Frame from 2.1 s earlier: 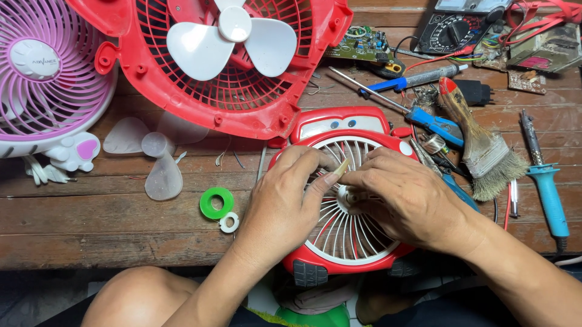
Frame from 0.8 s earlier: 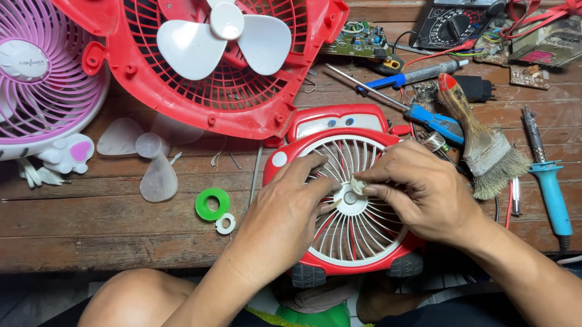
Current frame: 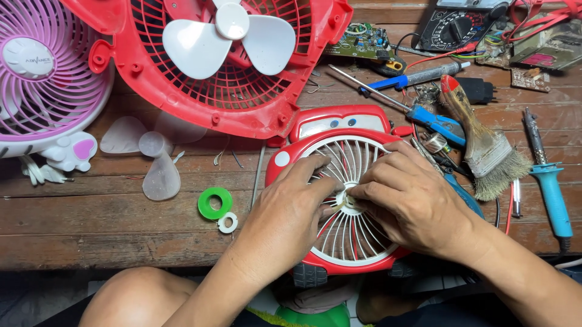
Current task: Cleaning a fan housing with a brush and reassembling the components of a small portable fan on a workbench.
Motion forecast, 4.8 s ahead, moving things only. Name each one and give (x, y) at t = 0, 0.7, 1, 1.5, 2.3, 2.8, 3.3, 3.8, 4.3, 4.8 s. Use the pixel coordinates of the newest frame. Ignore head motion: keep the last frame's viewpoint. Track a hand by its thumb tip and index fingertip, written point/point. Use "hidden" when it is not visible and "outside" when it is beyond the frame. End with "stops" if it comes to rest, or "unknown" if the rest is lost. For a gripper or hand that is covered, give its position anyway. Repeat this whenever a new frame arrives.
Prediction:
small white plastic hub cap: (351, 199) (352, 199) (351, 200) (352, 199) (350, 199) (354, 197) (352, 200) (352, 199) (375, 174) (373, 175)
right hand: (354, 201)/(354, 191) (354, 196)/(374, 202) (349, 197)/(370, 203) (369, 198)/(363, 199) (357, 203)/(354, 190) (355, 203)/(356, 186) (355, 203)/(357, 192) (358, 199)/(355, 190) (384, 172)/(376, 166) (384, 170)/(376, 165)

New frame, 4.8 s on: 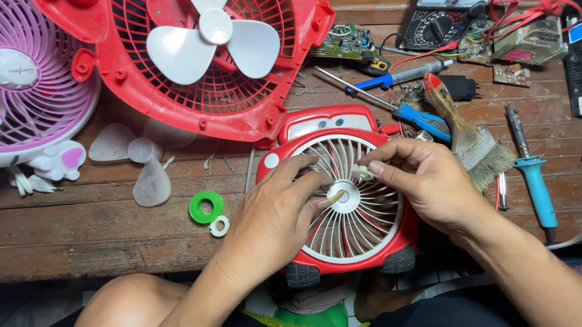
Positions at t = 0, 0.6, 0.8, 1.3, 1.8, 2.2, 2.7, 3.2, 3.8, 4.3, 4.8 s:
small white plastic hub cap: (361, 173) (343, 194) stops
right hand: (371, 167)/(364, 163) (349, 190)/(345, 186) (348, 191)/(345, 186) (348, 196)/(339, 190) (341, 203)/(337, 194) (342, 200)/(334, 189) (343, 196)/(345, 196) (336, 199)/(359, 196) (337, 197)/(349, 197) (341, 197)/(352, 201) (343, 193)/(354, 200)

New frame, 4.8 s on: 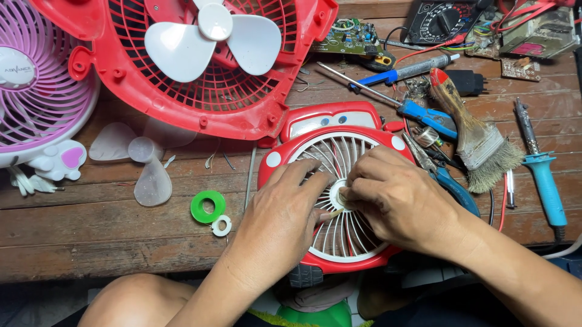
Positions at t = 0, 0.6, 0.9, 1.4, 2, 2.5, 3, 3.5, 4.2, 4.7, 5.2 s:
blue-handled screwdriver: (399, 106) (399, 106) (399, 106) (399, 106) (399, 106) (402, 106) (400, 107) (413, 93) (480, 71) (526, 163) (489, 195)
left hand: (323, 215)/(329, 181) (328, 215)/(328, 186) (337, 212)/(335, 189) (331, 208)/(337, 184) (342, 209)/(344, 187) (352, 205)/(348, 191) stops
right hand: (347, 193)/(358, 200) (341, 202)/(365, 192) (343, 207)/(352, 187) (393, 165)/(396, 141) (429, 131)/(434, 113) (443, 121)/(451, 108) (409, 120)/(421, 101) (429, 114)/(443, 97) (494, 102)/(515, 80) outside unknown

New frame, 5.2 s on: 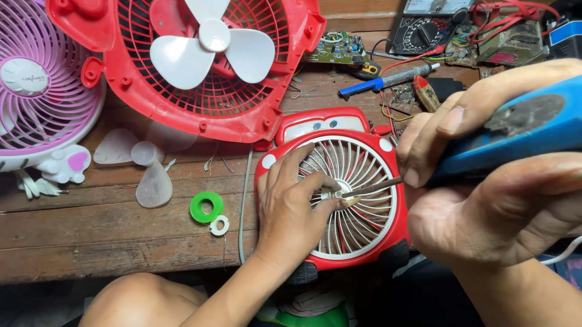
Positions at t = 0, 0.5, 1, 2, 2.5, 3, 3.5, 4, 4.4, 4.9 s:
blue-handled screwdriver: (436, 171) (416, 165) (414, 165) (414, 166) (417, 168) (414, 168) (414, 175) (405, 172) (396, 170) (391, 167)
right hand: (557, 176)/(466, 125) (514, 164)/(445, 122) (495, 163)/(438, 122) (502, 169)/(468, 121) (504, 174)/(439, 137) (514, 184)/(482, 149) (506, 193)/(438, 148) (487, 192)/(462, 123) (461, 183)/(487, 95) (395, 154)/(506, 96)

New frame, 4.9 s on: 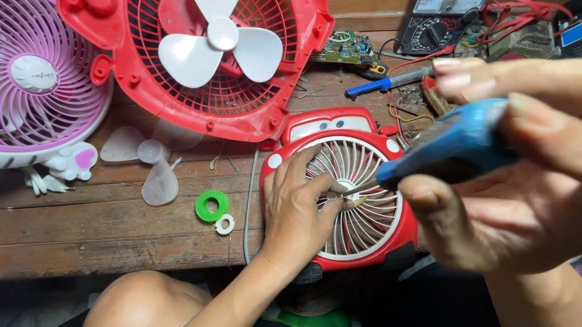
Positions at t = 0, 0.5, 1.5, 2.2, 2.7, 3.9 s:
blue-handled screwdriver: (400, 169) (402, 182) (403, 172) (390, 162) (397, 177) (381, 188)
left hand: (350, 202)/(338, 197) (350, 204)/(338, 196) (349, 205)/(339, 195) (350, 204)/(337, 196) (349, 203)/(335, 194) (341, 204)/(341, 184)
right hand: (404, 156)/(521, 99) (404, 215)/(471, 150) (418, 184)/(456, 110) (408, 163)/(497, 81) (446, 205)/(441, 104) (441, 198)/(475, 91)

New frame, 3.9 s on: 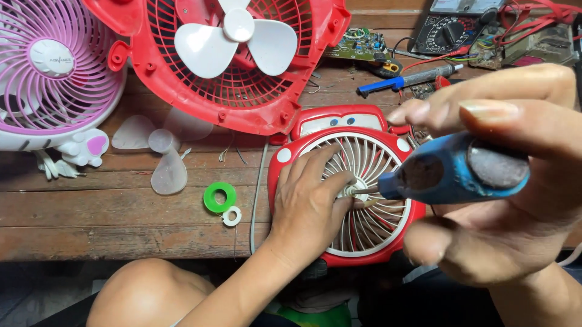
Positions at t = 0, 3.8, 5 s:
small white plastic hub cap: (350, 190) (323, 163) hidden
blue-handled screwdriver: (400, 183) hidden (431, 150)
left hand: (350, 201)/(351, 181) (320, 170)/(329, 154) (193, 92)/(188, 73)

